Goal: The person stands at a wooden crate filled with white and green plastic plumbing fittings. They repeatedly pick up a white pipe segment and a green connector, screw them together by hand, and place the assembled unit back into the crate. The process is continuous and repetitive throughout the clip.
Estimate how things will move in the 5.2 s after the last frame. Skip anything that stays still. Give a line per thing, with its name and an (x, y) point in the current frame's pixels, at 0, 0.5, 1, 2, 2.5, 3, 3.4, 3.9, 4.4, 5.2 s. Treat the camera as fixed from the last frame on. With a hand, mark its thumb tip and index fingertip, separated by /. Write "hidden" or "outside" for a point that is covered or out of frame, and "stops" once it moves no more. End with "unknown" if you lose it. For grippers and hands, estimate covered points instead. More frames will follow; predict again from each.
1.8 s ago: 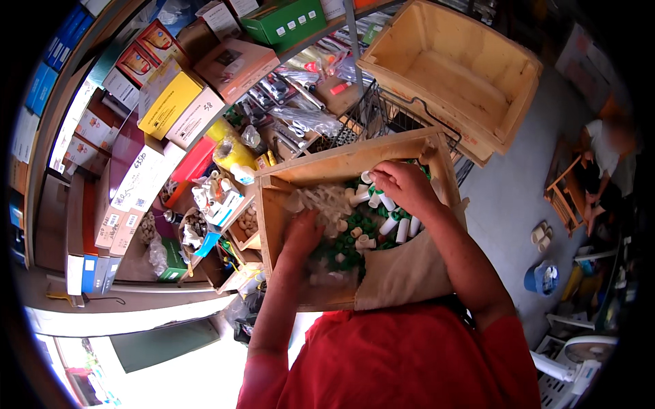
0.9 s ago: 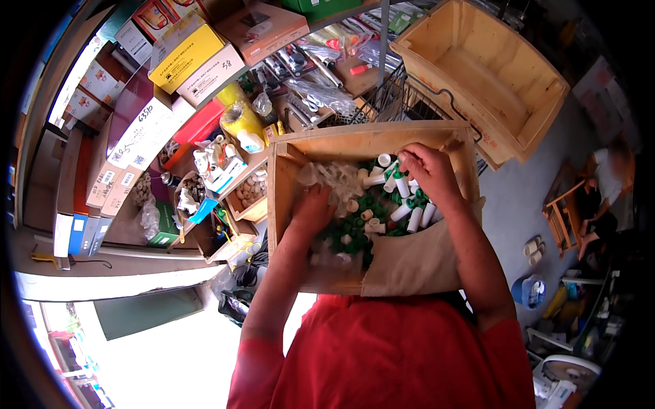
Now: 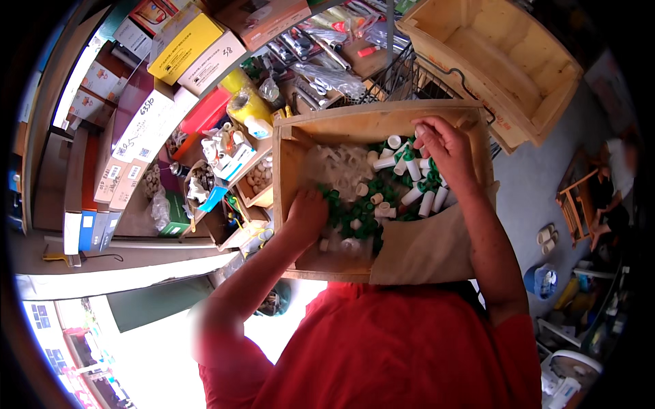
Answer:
short white pipe fitting: (324, 244) (324, 244) (324, 244) (324, 244) (337, 223) (351, 199) (349, 183) hidden hidden hidden
left hand: (317, 216)/(317, 207) (320, 206)/(321, 203) (353, 250)/(359, 243) (324, 240)/(331, 234) (347, 240)/(355, 222) (343, 215)/(343, 195) (366, 226)/(375, 188) (357, 207)/(361, 177) (369, 212)/(377, 192) (371, 213)/(369, 209)
right hand: (420, 131)/(416, 125) (414, 141)/(411, 138) (408, 145)/(408, 142) (408, 144)/(409, 142) (411, 142)/(412, 140) stops

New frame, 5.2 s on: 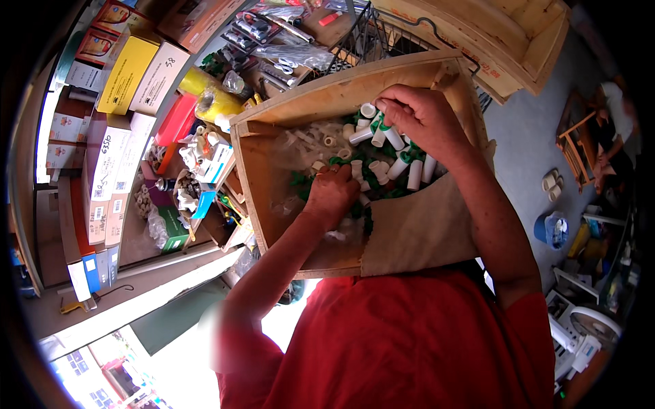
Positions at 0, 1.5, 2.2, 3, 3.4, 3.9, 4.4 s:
white plastic pipe segment: (357, 170) (348, 169) (357, 168) (336, 157) (342, 158) (355, 162) (359, 161)
left hand: (356, 194)/(353, 191) (352, 177)/(346, 160) (368, 173)/(360, 166) (358, 162)/(359, 159) (363, 161)/(362, 159) (373, 167)/(370, 163) (375, 163)/(371, 159)
right hand: (382, 108)/(383, 106) (385, 101)/(385, 100) (388, 95)/(390, 95) (373, 163)/(375, 156) (379, 162)/(381, 157) (381, 171)/(384, 163) (379, 175)/(382, 163)

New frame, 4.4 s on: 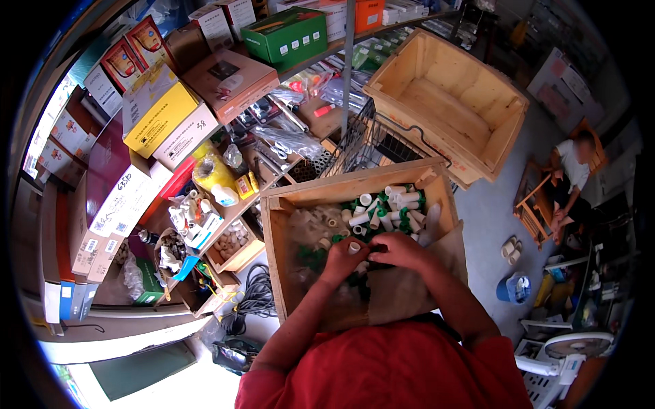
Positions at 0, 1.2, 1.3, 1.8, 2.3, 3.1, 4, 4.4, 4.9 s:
white plastic pipe segment: (354, 247) (369, 240) (367, 240) (364, 239) (361, 247) (353, 250) (361, 256) (357, 251) (360, 259)
green plastic connector: hidden (384, 222) (379, 224) (372, 232) (368, 241) (363, 246) (371, 251) (366, 244) (366, 250)
left hand: (367, 249)/(364, 246) (378, 242)/(374, 235) (375, 243)/(370, 233) (373, 243)/(366, 230) (368, 251)/(363, 238) (361, 255)/(357, 243) (364, 263)/(361, 248) (365, 257)/(359, 244) (367, 257)/(365, 262)
right hand: (371, 259)/(373, 249) (386, 223)/(387, 218) (383, 228)/(383, 220) (378, 239)/(372, 228) (371, 247)/(370, 238) (367, 257)/(363, 235) (369, 253)/(377, 254) (370, 245)/(376, 246) (373, 253)/(367, 246)

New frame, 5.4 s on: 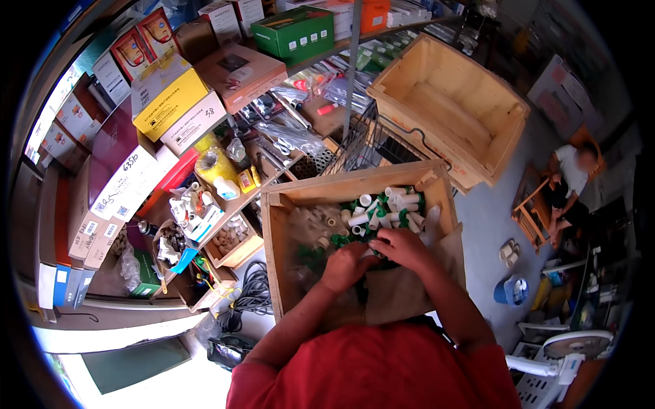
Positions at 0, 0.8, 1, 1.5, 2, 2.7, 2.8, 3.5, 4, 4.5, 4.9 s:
white plastic pipe segment: (367, 253) (344, 233) (369, 229) (380, 216) (359, 219) stops
green plastic connector: (377, 246) (356, 224) (381, 218) (376, 216) stops
white plastic pipe segment: hidden hidden hidden hidden hidden hidden hidden hidden hidden (361, 263) (357, 237)
short white pipe fitting: hidden hidden hidden hidden (322, 241) (337, 231) (335, 230) (339, 236) (339, 236) (339, 236) hidden
left hand: (372, 259)/(366, 250) (352, 240)/(346, 228) (371, 238)/(365, 225) (391, 218)/(389, 206) (356, 270)/(349, 262) (339, 244)/(336, 235) (346, 259)/(346, 250) (354, 275)/(355, 273) (358, 275)/(359, 270) (360, 265)/(353, 262) (348, 229)/(346, 230)
right hand: (372, 246)/(382, 245) (372, 245)/(382, 253) (368, 255)/(375, 253) (371, 254)/(378, 251) (376, 242)/(381, 241) (377, 240)/(380, 237) (377, 240)/(380, 237) (378, 236)/(382, 234) (380, 233)/(383, 232) (387, 224)/(388, 220) (378, 237)/(378, 233)

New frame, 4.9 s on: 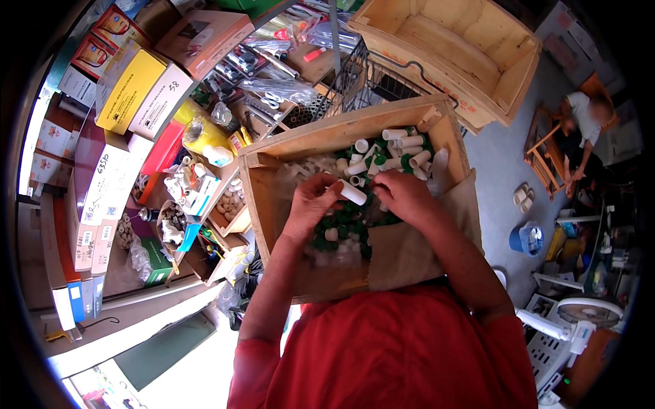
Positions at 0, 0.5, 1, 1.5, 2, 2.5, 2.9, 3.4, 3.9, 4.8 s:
white plastic pipe segment: (352, 192) (340, 188) (328, 195) (338, 190) (341, 195) (346, 203) (348, 203) (344, 195) (350, 195) (352, 200)
green plastic connector: hidden hidden hidden (357, 186) (358, 189) (364, 199) (366, 198) (360, 190) stops
left hand: (341, 184)/(340, 186) (318, 180)/(338, 185) (319, 179)/(334, 182) (342, 191)/(346, 181) (353, 202)/(352, 183) (357, 210)/(353, 198) (358, 212)/(355, 198) (355, 203)/(351, 187) (355, 204)/(352, 189) (357, 207)/(355, 194)
right hand: (377, 190)/(377, 185) (373, 210)/(365, 204) (374, 206)/(374, 204) (364, 193)/(364, 180) (362, 196)/(358, 181) (365, 205)/(361, 190) (365, 207)/(363, 191) (362, 201)/(359, 184) (369, 197)/(364, 181) (368, 195)/(369, 185)

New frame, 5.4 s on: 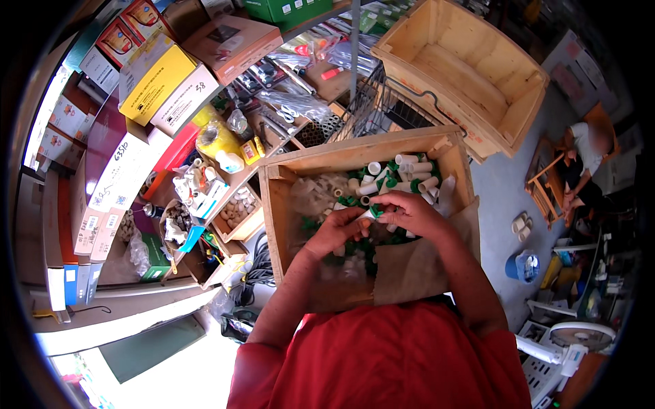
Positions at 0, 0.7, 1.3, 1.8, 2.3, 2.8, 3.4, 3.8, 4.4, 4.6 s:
white plastic pipe segment: (365, 216) (366, 219) (347, 192) (344, 173) (344, 173) (352, 175) (347, 179) stops
green plastic connector: (377, 211) (379, 215) (359, 187) (360, 172) stops
short white pipe fitting: hidden hidden hidden hidden hidden (346, 211) (344, 210) (338, 199) (350, 205) hidden
left hand: (368, 223)/(372, 222) (368, 226)/(367, 212) (349, 200)/(346, 186) (370, 205)/(365, 188) (373, 194)/(364, 185) (350, 185)/(343, 174) (345, 216)/(346, 195) (340, 190)/(337, 185) (346, 206)/(347, 198) (347, 225)/(350, 219)
right hand: (379, 220)/(374, 203) (378, 210)/(388, 220) (411, 175)/(399, 183) (437, 163)/(416, 172) stops

